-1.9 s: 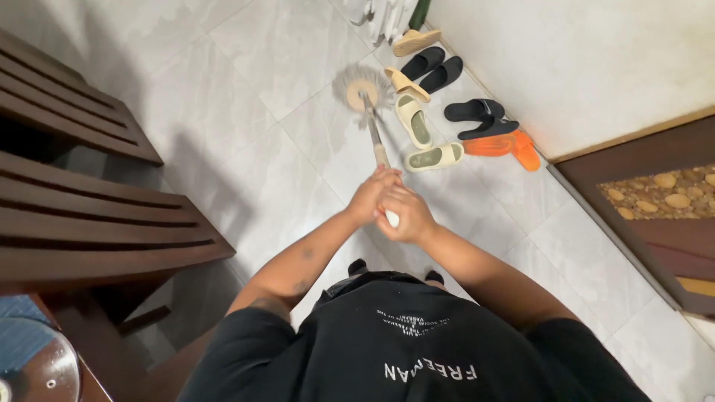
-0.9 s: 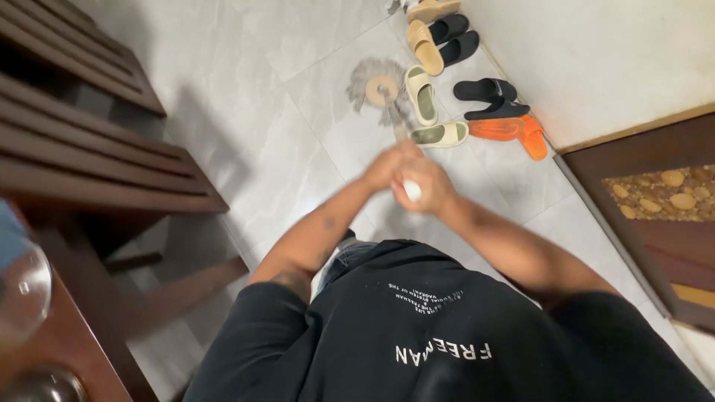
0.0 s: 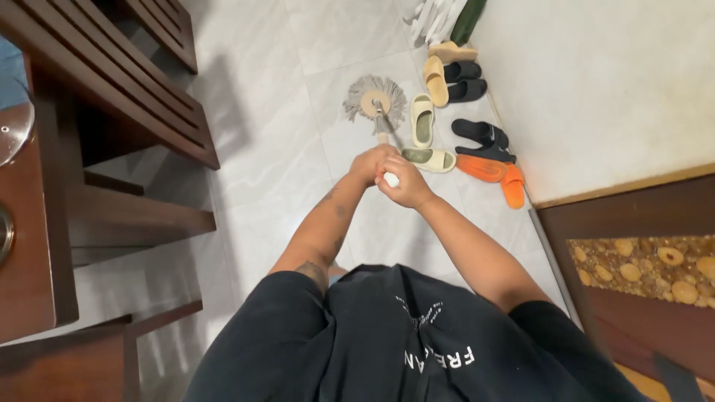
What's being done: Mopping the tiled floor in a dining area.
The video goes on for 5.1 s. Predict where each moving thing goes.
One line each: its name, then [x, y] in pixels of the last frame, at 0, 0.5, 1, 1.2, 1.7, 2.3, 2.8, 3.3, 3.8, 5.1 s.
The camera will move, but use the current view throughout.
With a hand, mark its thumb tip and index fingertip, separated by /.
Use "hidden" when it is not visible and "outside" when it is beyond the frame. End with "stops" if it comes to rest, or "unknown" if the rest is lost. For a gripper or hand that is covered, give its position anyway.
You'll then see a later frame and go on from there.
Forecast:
spin mop: [382, 130] [370, 150] [372, 180] [371, 163] [358, 182] [345, 213] [340, 247] [329, 223] [300, 192] [208, 231]
left hand: [400, 174]/[401, 167] [398, 192]/[401, 185] [414, 223]/[413, 218] [410, 186]/[406, 184] [389, 212]/[384, 211] [382, 249]/[383, 244] [384, 280]/[383, 274] [384, 253]/[382, 247] [346, 227]/[343, 226] [274, 263]/[272, 257]
right hand: [379, 182]/[383, 178] [385, 210]/[385, 197] [408, 242]/[408, 240] [403, 208]/[404, 206] [384, 240]/[383, 237] [382, 287]/[384, 286] [383, 327]/[384, 324] [387, 286]/[386, 289] [341, 256]/[341, 256] [262, 305]/[258, 305]

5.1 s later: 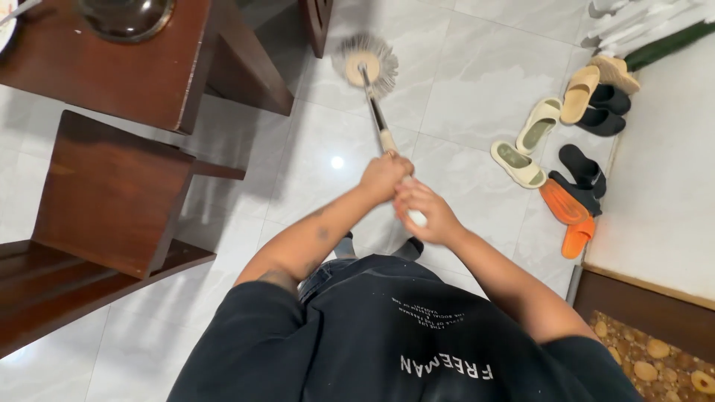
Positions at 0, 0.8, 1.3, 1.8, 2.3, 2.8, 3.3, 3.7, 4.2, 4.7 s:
spin mop: [378, 117] [338, 147] [315, 155] [349, 146] [326, 111] [299, 42] outside [302, 16] [329, 59] [397, 121]
left hand: [407, 181]/[406, 175] [386, 213]/[385, 207] [369, 213]/[371, 211] [409, 201]/[412, 200] [377, 160]/[379, 152] [344, 89]/[346, 80] [333, 54]/[333, 45] [370, 76]/[367, 69] [393, 109]/[385, 95] [443, 162]/[441, 152]
right hand: [404, 216]/[403, 215] [389, 250]/[387, 251] [372, 257]/[372, 256] [426, 232]/[421, 211] [383, 187]/[375, 164] [347, 99]/[338, 81] [339, 60]/[325, 38] [376, 86]/[363, 61] [402, 120]/[387, 101] [462, 187]/[449, 169]

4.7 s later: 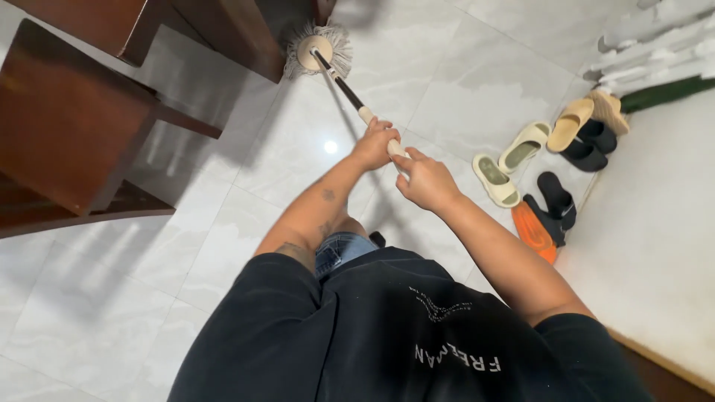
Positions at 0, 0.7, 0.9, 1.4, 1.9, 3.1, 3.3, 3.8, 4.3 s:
spin mop: [355, 102] [429, 121] [446, 143] [469, 169] [463, 205] [486, 379] [495, 373] outside [502, 393]
cream slipper with green insole: [495, 180] [495, 180] [495, 180] [495, 180] [495, 180] [567, 322] [566, 312] [563, 305] [563, 305]
overturned orange slipper: [532, 229] [532, 229] [532, 229] [532, 229] [532, 229] [532, 229] [532, 229] [532, 229] [566, 262]
left hand: [400, 157]/[400, 146] [431, 194]/[435, 187] [445, 241]/[454, 230] [427, 227]/[439, 228] [425, 263]/[431, 262] outside outside outside outside
right hand: [402, 181]/[394, 161] [435, 224]/[436, 192] [457, 248]/[453, 225] [425, 236]/[439, 224] [425, 272]/[430, 255] outside outside outside outside

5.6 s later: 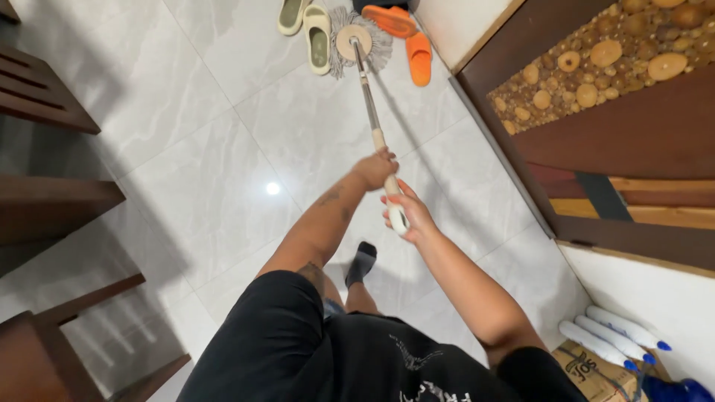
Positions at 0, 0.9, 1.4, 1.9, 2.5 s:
spin mop: [374, 121] [364, 197] [310, 212] [278, 257] [275, 323]
cream slipper with green insole: [318, 40] [310, 73] [277, 115] [258, 162] hidden
overturned orange slipper: [389, 20] [386, 35] [386, 35] [386, 35] hidden
left hand: [389, 178]/[396, 171] [396, 256]/[407, 247] [339, 259]/[341, 252] [314, 298]/[317, 291] [335, 347]/[336, 334]
right hand: [392, 195]/[396, 178] [394, 270]/[391, 250] outside outside outside

